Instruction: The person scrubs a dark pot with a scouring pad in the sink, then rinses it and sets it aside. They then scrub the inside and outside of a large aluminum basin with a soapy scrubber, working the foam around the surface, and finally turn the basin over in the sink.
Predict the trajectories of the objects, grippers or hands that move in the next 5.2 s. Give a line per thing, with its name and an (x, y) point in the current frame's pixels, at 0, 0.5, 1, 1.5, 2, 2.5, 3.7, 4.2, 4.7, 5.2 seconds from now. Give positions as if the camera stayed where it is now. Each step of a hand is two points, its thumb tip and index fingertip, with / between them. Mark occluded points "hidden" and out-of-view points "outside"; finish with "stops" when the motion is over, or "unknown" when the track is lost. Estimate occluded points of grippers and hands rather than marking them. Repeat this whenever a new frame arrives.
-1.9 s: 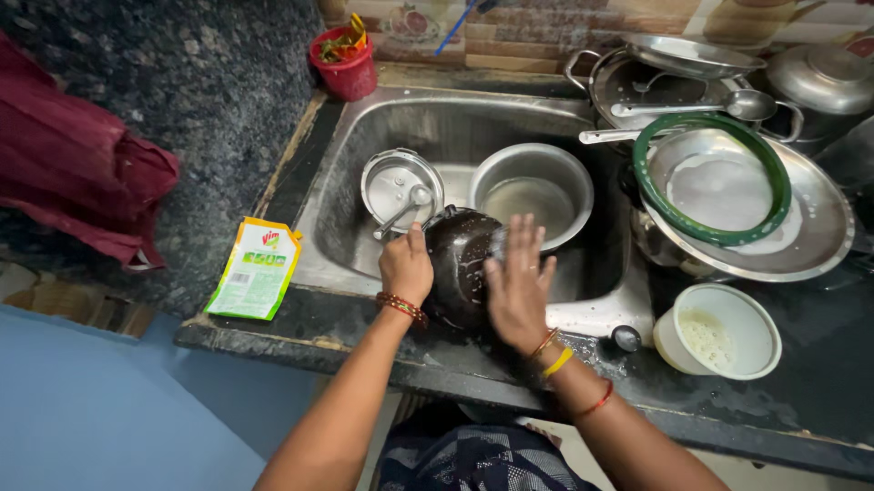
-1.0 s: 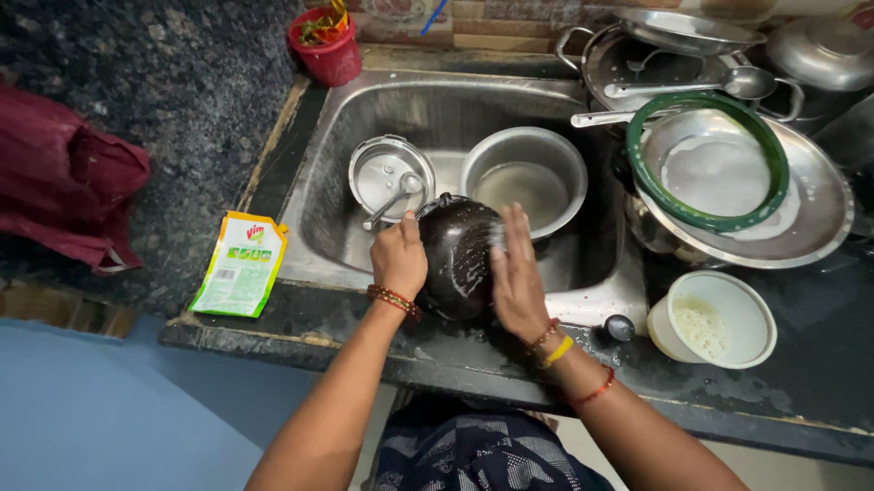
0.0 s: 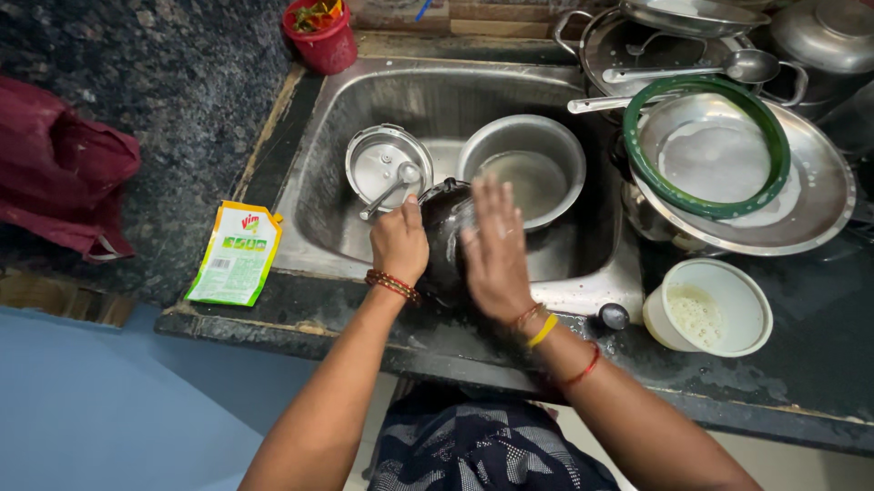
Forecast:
small black pot: (449, 245) (447, 247) (470, 241) (477, 244) (478, 243) (456, 246) (471, 246) (481, 246) (483, 243) (465, 210)
grey steel scouring pad: (470, 218) (460, 227) (468, 231) (568, 172) (630, 101) (472, 213) (509, 221) (508, 196) (514, 190) (510, 159)
left hand: (411, 197)/(418, 222) (417, 195)/(420, 220) (422, 195)/(428, 218) (428, 199)/(434, 215) (431, 198)/(433, 224) (420, 204)/(426, 225) (423, 203)/(429, 225) (434, 202)/(439, 222) (435, 199)/(442, 213) (424, 153)/(414, 188)
right hand: (470, 233)/(484, 185) (459, 246)/(473, 195) (456, 274)/(469, 218) (597, 160)/(582, 144) (675, 83)/(664, 44) (477, 235)/(469, 202) (505, 231)/(510, 194) (513, 187)/(502, 183) (524, 189)/(510, 187) (522, 143)/(512, 164)

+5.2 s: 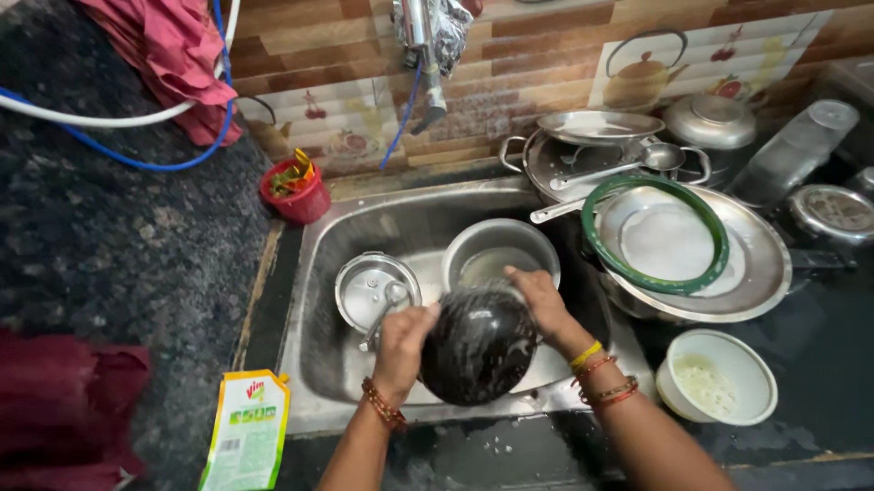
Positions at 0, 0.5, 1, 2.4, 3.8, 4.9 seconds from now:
small black pot: (478, 344) (440, 308) (437, 297) (453, 288) (424, 274) (435, 292)
grey steel scouring pad: (503, 284) (416, 293) hidden (415, 254) hidden hidden
left hand: (433, 307)/(429, 339) (409, 289)/(420, 307) (412, 280)/(416, 302) (399, 266)/(419, 274) (373, 262)/(394, 261) (392, 274)/(411, 271)
right hand: (509, 269)/(505, 288) (429, 293)/(421, 272) (452, 234)/(446, 222) (424, 270)/(419, 233) (407, 304)/(429, 244) (455, 303)/(470, 308)

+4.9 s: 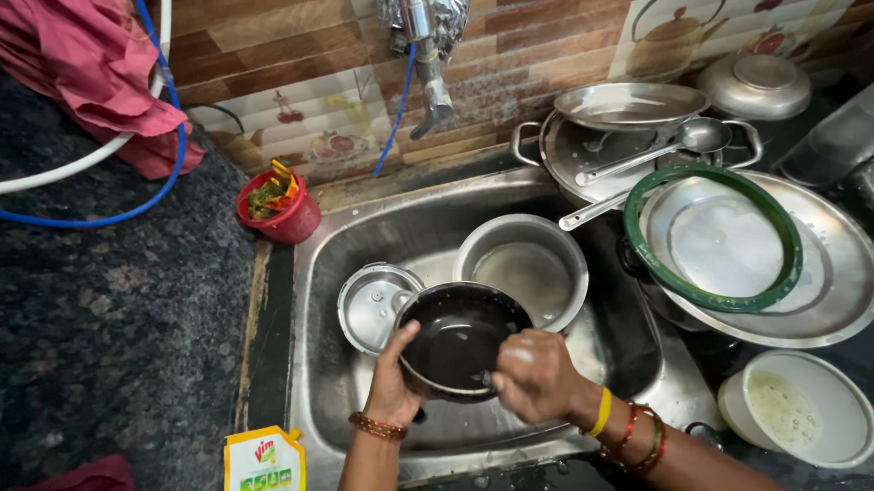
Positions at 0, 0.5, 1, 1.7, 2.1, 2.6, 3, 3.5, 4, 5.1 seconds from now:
small black pot: (464, 340) (467, 343) (482, 341) (471, 342) (465, 330) (474, 326) (490, 317) (477, 336) (459, 339) (452, 353)
grey steel scouring pad: hidden (475, 349) (467, 309) (470, 307) (450, 383) (448, 376) (466, 360) (449, 375) (434, 386) (469, 387)
left hand: (411, 324)/(432, 314) (423, 325)/(427, 304) (438, 322)/(435, 295) (433, 332)/(430, 296) (424, 308)/(420, 284) (426, 302)/(435, 289) (457, 323)/(447, 305) (438, 319)/(443, 303) (420, 321)/(421, 306) (407, 343)/(417, 350)
right hand: (497, 366)/(516, 370) (493, 374)/(482, 364) (493, 361)/(462, 315) (485, 349)/(463, 311) (464, 412)/(464, 385) (459, 426)/(462, 384) (469, 385)/(463, 358) (455, 402)/(463, 380) (457, 408)/(446, 382) (482, 411)/(464, 389)

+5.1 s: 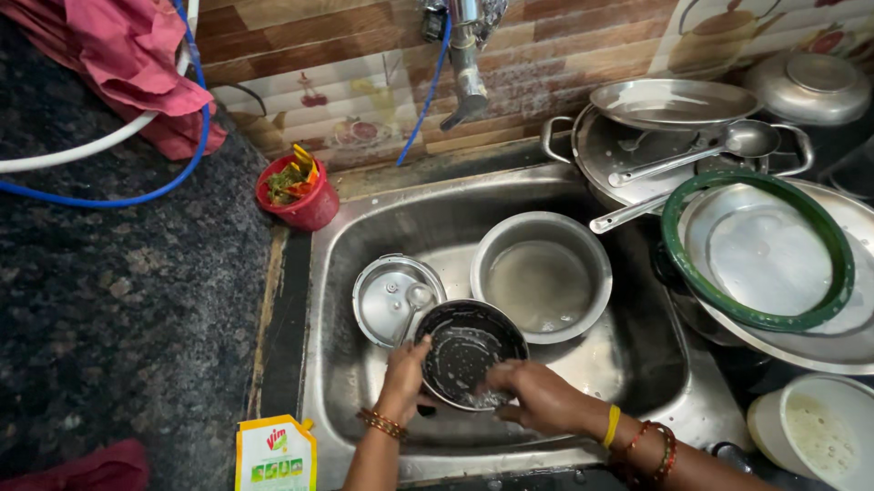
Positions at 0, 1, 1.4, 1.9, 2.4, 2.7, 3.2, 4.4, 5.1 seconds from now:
small black pot: (470, 353) (408, 303) (403, 297) (405, 300) (419, 302) stops
grey steel scouring pad: (489, 391) (463, 292) (471, 313) (470, 323) (469, 326) (469, 327) (476, 331) (548, 331) (647, 362)
left hand: (425, 340)/(434, 347) (385, 314)/(379, 320) (384, 305)/(374, 314) (387, 321)/(377, 323) (398, 319)/(376, 315) (399, 320)/(377, 318) (414, 312)/(374, 299) (498, 345)/(479, 340) (532, 350)/(510, 347)
right hand: (501, 417)/(484, 393) (469, 298)/(467, 281) (474, 318)/(473, 304) (473, 325)/(472, 306) (472, 330)/(470, 311) (469, 333)/(469, 315) (479, 342)/(477, 323) (552, 342)/(545, 318) (660, 375)/(641, 343)

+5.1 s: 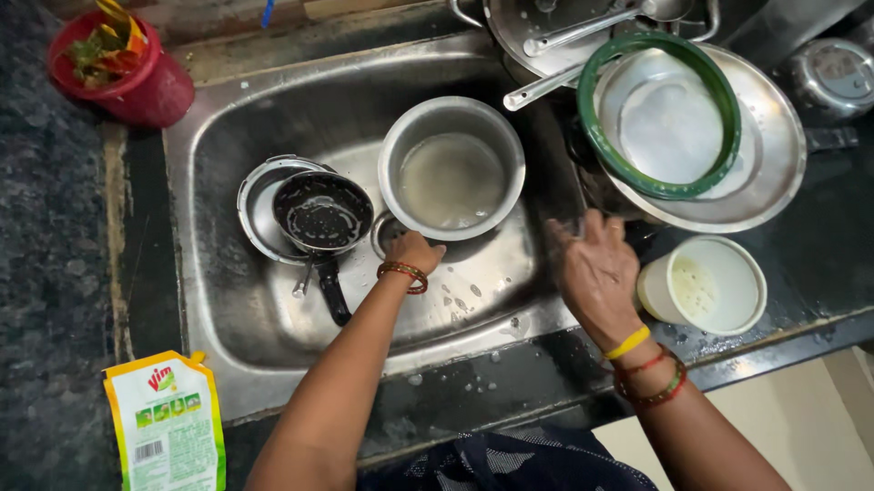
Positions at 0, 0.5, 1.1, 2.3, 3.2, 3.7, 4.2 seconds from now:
grey steel scouring pad: (557, 245) (560, 251) (608, 261) stops
large aluminum basin: (452, 168) (452, 168) (459, 161) (425, 216) (421, 207) (394, 210) (396, 205)
left hand: (447, 247)/(424, 247) (431, 242)/(409, 245) (430, 182)/(404, 179) (368, 230)/(367, 207) (387, 210)/(368, 159) (333, 177)/(342, 125) (350, 155)/(354, 120)
right hand: (571, 255)/(553, 225) (562, 261)/(569, 227) (448, 223)/(449, 220) (406, 258)/(407, 266) (389, 282)/(386, 262) (451, 224)/(431, 196) (394, 298)/(380, 282)

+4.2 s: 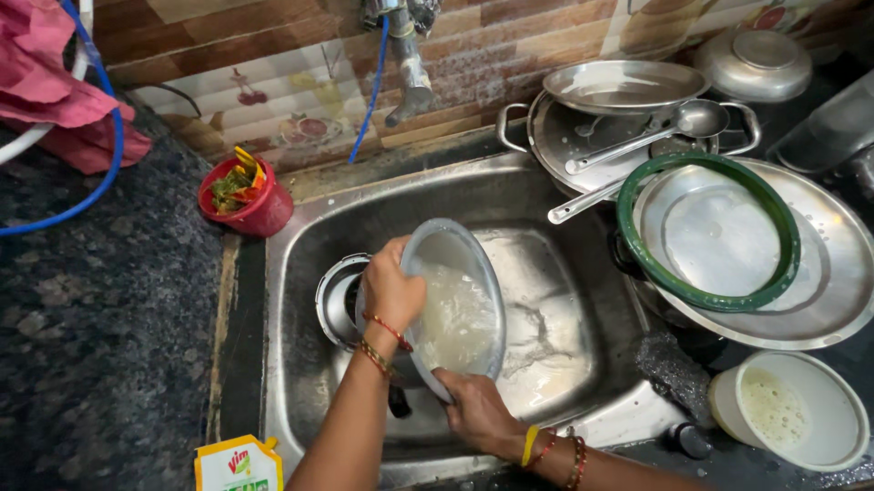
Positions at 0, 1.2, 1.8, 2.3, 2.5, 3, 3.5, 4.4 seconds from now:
grey steel scouring pad: (672, 368) (672, 368) (672, 368) (659, 344) (653, 354) (752, 382) (763, 360) (462, 417)
large aluminum basin: (451, 308) (485, 350) (502, 366) (515, 439) (529, 459) (538, 474) (528, 469) (525, 472)
left hand: (412, 270)/(416, 241) (467, 278)/(450, 264) (429, 352)/(429, 300) (425, 438)/(421, 364) (440, 453)/(437, 374) (451, 460)/(455, 385) (432, 457)/(436, 388) (416, 447)/(423, 386)
right hand: (447, 400)/(434, 383) (521, 350)/(504, 350) (492, 488)/(491, 447) (654, 378)/(650, 370) (692, 399)/(694, 379) (761, 409)/(757, 392) (788, 431)/(805, 405) (490, 482)/(443, 444)

